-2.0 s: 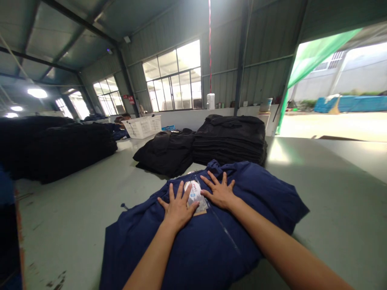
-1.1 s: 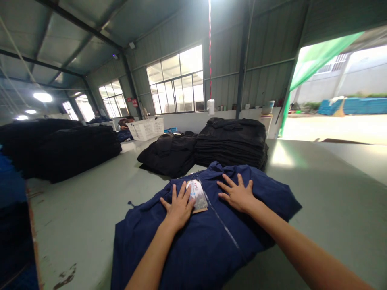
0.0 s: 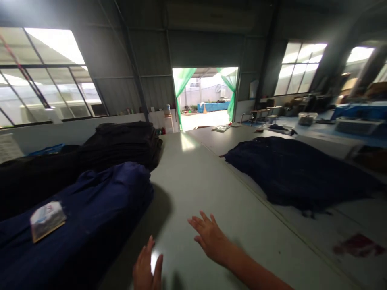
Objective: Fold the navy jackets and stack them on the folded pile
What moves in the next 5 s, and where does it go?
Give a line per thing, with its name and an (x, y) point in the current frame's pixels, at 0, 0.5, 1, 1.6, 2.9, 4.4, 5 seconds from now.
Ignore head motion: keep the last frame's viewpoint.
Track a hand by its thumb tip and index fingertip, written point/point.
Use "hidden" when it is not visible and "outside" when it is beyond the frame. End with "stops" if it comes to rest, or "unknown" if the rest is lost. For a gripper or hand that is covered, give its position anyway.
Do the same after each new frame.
navy jacket with hang tags: (293, 171) (293, 171) (293, 171) (295, 177) (238, 229) (223, 234) (223, 244)
left hand: (158, 257)/(154, 237) (248, 216)/(238, 206) (283, 194)/(278, 181) (277, 184)/(280, 183) outside (204, 218)/(205, 203) (204, 233)/(209, 224)
right hand: (199, 239)/(189, 221) (280, 208)/(264, 195) (313, 189)/(295, 177) (309, 184)/(300, 181) outside/(213, 263) (233, 212)/(228, 209) (221, 216)/(210, 213)

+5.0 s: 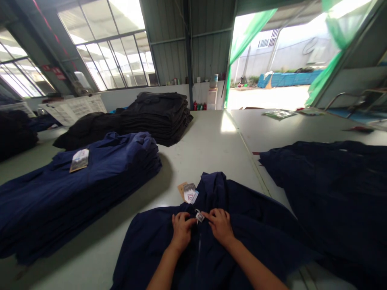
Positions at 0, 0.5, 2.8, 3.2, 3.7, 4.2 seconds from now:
navy jacket with hang tags: (206, 246) (207, 244) (219, 270) (214, 262) (215, 175) (219, 191)
left hand: (187, 226)/(197, 221) (190, 221)/(199, 215) (170, 267)/(177, 240) outside/(177, 229) (181, 167)/(181, 159) (167, 213)/(171, 215)
right hand: (212, 221)/(202, 212) (212, 223)/(202, 213) (246, 277)/(235, 226) (245, 247)/(242, 224) (264, 167)/(257, 156) (265, 215)/(250, 208)

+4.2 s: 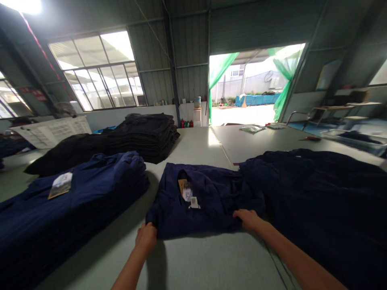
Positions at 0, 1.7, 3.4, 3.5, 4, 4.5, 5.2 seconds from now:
navy jacket with hang tags: (203, 201) (204, 231) (197, 244) (199, 241) (194, 238) (191, 240) (186, 240)
left hand: (155, 231)/(159, 233) outside/(205, 285) (154, 233)/(163, 220) (155, 232)/(162, 220) (152, 221)/(154, 220) (156, 243)/(155, 229) (160, 244)/(158, 229)
right hand: (245, 219)/(233, 215) outside/(220, 279) (223, 209)/(215, 199) (224, 218)/(215, 210) (215, 206)/(210, 189) (224, 226)/(213, 215) (204, 270)/(204, 242)

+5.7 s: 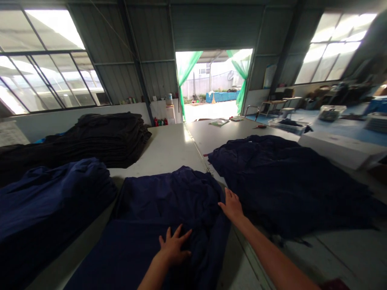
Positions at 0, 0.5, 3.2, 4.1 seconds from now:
navy jacket with hang tags: (163, 230) (163, 226) (167, 236) (166, 243)
left hand: (185, 258)/(189, 232) (199, 204)/(182, 193) (125, 252)/(119, 248) (144, 279)/(139, 257)
right hand: (222, 204)/(222, 192) (210, 253)/(200, 249) (241, 255)/(231, 248) (195, 259)/(194, 233)

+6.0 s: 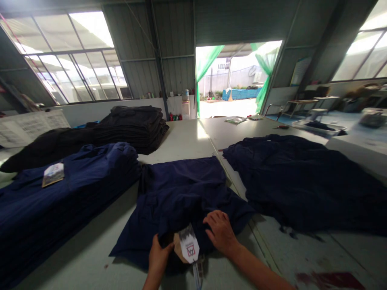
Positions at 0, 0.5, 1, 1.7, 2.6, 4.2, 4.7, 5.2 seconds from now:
left hand: (170, 241)/(161, 232) (167, 242)/(163, 225) (159, 241)/(158, 227) (150, 238)/(152, 228) (146, 272)/(156, 256) (168, 253)/(180, 235) (163, 248)/(179, 230) (165, 251)/(178, 245)
right hand: (208, 229)/(204, 223) (187, 265)/(185, 226) (223, 219)/(217, 208) (222, 207)/(220, 210) (243, 237)/(230, 232) (218, 240)/(204, 216) (221, 226)/(207, 218) (242, 234)/(226, 234)

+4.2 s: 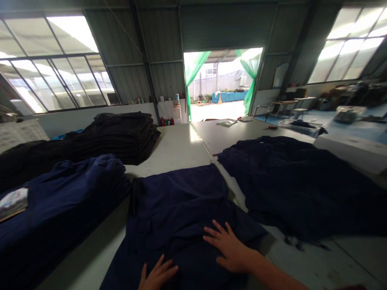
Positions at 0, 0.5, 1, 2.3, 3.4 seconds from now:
navy jacket with hang tags: (180, 227) (178, 226) (185, 240) (183, 225) (182, 222)
left hand: outside/(177, 265) (157, 286)/(176, 257) outside/(175, 285) (166, 207)/(171, 202) (170, 207)/(171, 205)
right hand: (221, 266)/(204, 238) (223, 246)/(208, 238) (249, 261)/(231, 261) (187, 194)/(182, 193) (177, 197)/(176, 197)

